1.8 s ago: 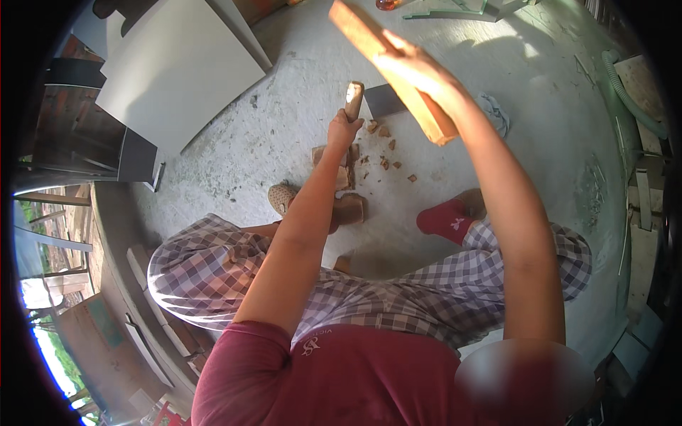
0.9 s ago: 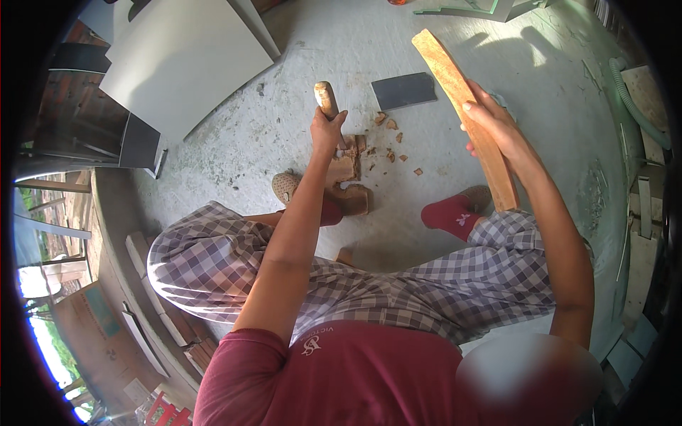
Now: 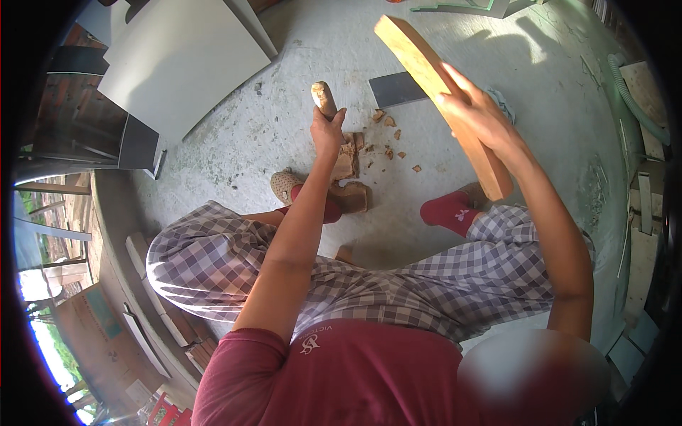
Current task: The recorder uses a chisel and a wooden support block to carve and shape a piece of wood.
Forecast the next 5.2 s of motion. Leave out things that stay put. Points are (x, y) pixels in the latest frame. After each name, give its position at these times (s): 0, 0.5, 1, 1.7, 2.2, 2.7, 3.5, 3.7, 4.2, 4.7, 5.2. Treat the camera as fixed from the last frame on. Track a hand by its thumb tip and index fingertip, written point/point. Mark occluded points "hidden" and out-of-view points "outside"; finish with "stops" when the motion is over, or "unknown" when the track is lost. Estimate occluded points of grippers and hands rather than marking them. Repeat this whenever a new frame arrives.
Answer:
long wooden striking block: (450, 100) (354, 100) (356, 86) (369, 102) (390, 82) (404, 95) (348, 77) (361, 99) (361, 106) (370, 105) (423, 113)
left hand: (343, 110)/(329, 111) (347, 112)/(333, 114) (347, 110)/(333, 112) (352, 112)/(337, 111) (344, 99)/(331, 101) (344, 111)/(333, 110) (350, 116)/(340, 112) (352, 117)/(342, 112) (351, 115)/(342, 112) (353, 115)/(343, 111) (328, 107)/(321, 108)
right hand: (440, 95)/(444, 64) (337, 100)/(338, 65) (343, 86)/(346, 52) (350, 96)/(351, 58) (376, 80)/(390, 44) (393, 92)/(407, 62) (338, 87)/(336, 46) (348, 95)/(346, 52) (348, 109)/(341, 73) (352, 105)/(356, 71) (415, 103)/(426, 84)

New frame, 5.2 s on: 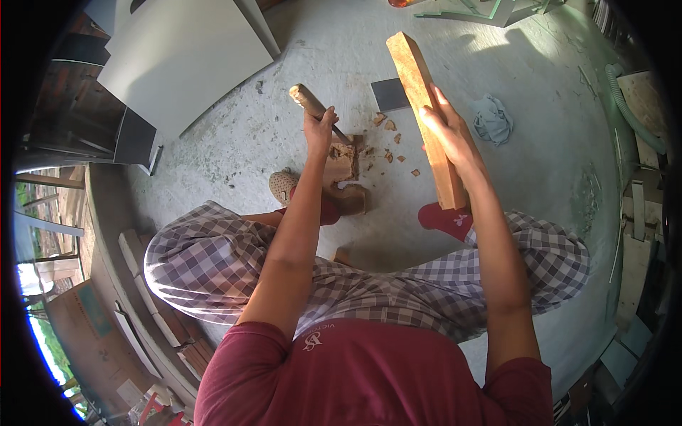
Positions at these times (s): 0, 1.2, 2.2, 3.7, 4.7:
wooden-handled chisel: (321, 114) (341, 119) (325, 114) (339, 119) (342, 117)
long wooden striking block: (429, 119) (362, 106) (417, 109) (398, 96) (369, 107)
left hand: (332, 108)/(324, 108) (356, 117)/(344, 114) (337, 112)/(325, 112) (349, 120)/(339, 115) (351, 117)/(342, 110)
right hand: (423, 109)/(433, 90) (352, 106)/(347, 70) (410, 108)/(420, 76) (394, 109)/(397, 65) (363, 116)/(357, 79)

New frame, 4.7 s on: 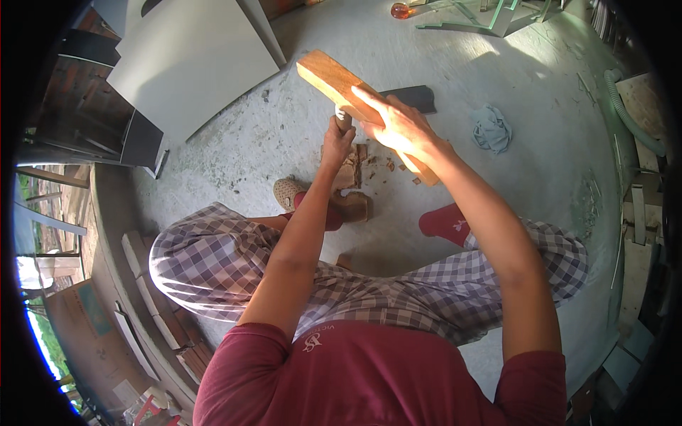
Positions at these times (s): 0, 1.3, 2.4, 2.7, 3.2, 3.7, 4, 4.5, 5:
wooden-handled chisel: (343, 125) (342, 124) (353, 127) (354, 128) (353, 130) (359, 127) (339, 123) stops
long wooden striking block: (370, 114) (417, 124) (397, 124) (388, 134) (392, 135) (402, 137) (394, 146) (393, 137) (401, 126)
left hand: (352, 125)/(344, 117) (353, 127)/(343, 119) (363, 133)/(361, 121) (364, 137)/(361, 127) (365, 136)/(364, 125) (374, 131)/(363, 125) (353, 123)/(344, 123) (354, 116)/(345, 114) (359, 118)/(349, 115)
right hand: (364, 123)/(358, 87) (407, 122)/(420, 94) (388, 129)/(404, 92) (380, 145)/(394, 104) (385, 138)/(397, 98) (390, 140)/(402, 103) (384, 147)/(395, 114) (384, 141)/(396, 106) (392, 132)/(405, 100)

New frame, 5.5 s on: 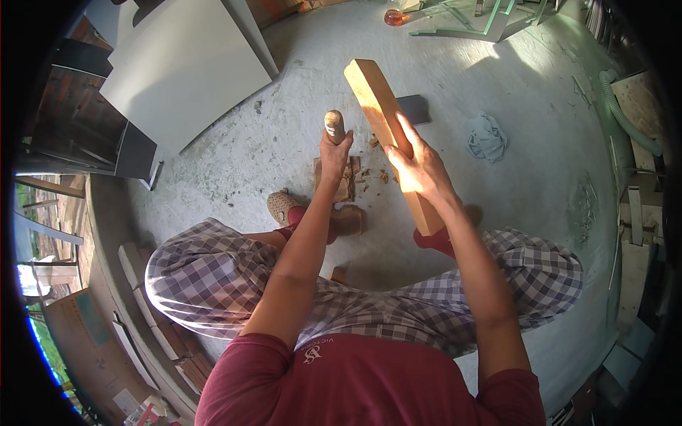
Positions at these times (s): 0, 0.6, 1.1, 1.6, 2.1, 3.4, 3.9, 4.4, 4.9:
wooden-handled chisel: (338, 140) (343, 140) (343, 141) (341, 143) (337, 142) (335, 145) (323, 139) (329, 144) (323, 143)
long wooden striking block: (396, 144) (390, 147) (378, 145) (372, 151) (368, 155) (367, 157) (388, 151) stops
left hand: (351, 134)/(343, 131) (356, 135)/(349, 132) (355, 138)/(348, 130) (358, 137)/(351, 131) (354, 139)/(349, 129) (353, 139)/(347, 130) (336, 133)/(333, 134) (341, 138)/(339, 140) (335, 135)/(333, 137)
right hand: (387, 150)/(401, 118) (383, 154)/(396, 119) (375, 163)/(381, 119) (372, 170)/(374, 126) (368, 174)/(369, 129) (367, 175)/(371, 130) (383, 163)/(391, 124) stops

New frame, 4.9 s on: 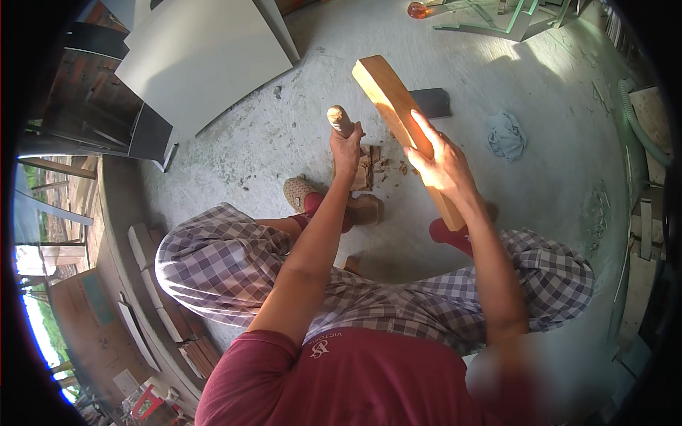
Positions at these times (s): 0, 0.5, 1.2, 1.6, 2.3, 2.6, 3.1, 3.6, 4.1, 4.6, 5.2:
wooden-handled chisel: (345, 131) (347, 132) (356, 135) (327, 136) (343, 127) (345, 125) (352, 127) (372, 126) (369, 124) (378, 125) (364, 129)
long wooden striking block: (411, 140) (397, 119) (379, 125) (437, 136) (445, 149) (441, 150) (441, 150) (445, 148) (441, 123) (411, 128) (431, 161)
left hand: (358, 123)/(355, 125) (360, 125)/(354, 124) (369, 128)/(362, 117) (327, 123)/(324, 127) (354, 121)/(348, 120) (358, 120)/(354, 122) (363, 123)/(359, 123) (387, 127)/(381, 124) (383, 123)/(377, 119) (391, 127)/(387, 117) (377, 125)/(371, 121)
right hand: (409, 151)/(418, 113) (399, 137)/(405, 92) (367, 128)/(358, 86) (432, 144)/(441, 104) (443, 153)/(453, 119) (439, 153)/(449, 121) (439, 154)/(450, 120) (443, 153)/(454, 120) (435, 130)/(448, 87) (404, 131)/(413, 103) (429, 158)/(437, 136)

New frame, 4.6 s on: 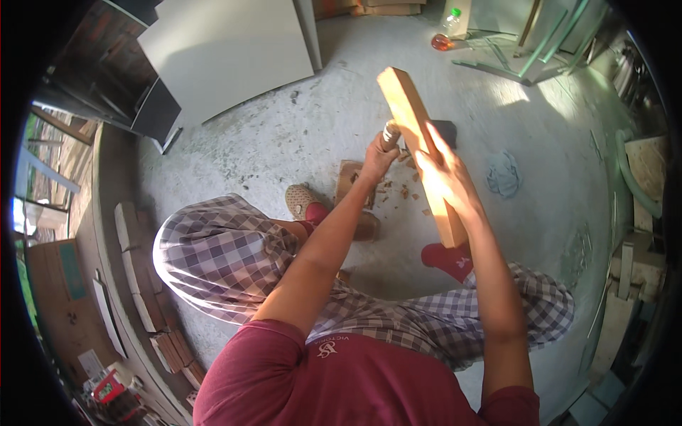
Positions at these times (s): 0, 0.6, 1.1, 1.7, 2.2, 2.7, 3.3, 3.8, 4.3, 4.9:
wooden-handled chisel: (386, 146) (372, 147) (373, 148) (374, 147) (372, 147) (370, 148) (364, 136) (378, 140) (380, 147) (367, 137)
long wooden striking block: (424, 153) (436, 186) (433, 190) (434, 189) (430, 190) (434, 185) (449, 203) (471, 132) (432, 163) (433, 177)
left hand: (398, 149)/(396, 139) (385, 146)/(379, 141) (386, 145)/(380, 140) (386, 146)/(380, 137) (386, 145)/(380, 136) (380, 148)/(375, 140) (378, 136)/(376, 137) (391, 142)/(385, 139) (393, 146)/(388, 140) (386, 135)/(372, 129)
right hand: (419, 156)/(428, 131) (436, 184)/(443, 164) (432, 188)/(438, 167) (432, 187)/(447, 170) (427, 191)/(435, 173) (445, 183)/(434, 180) (468, 212)/(438, 213) (464, 172)/(467, 155) (436, 188)/(445, 169) (433, 199)/(442, 184)

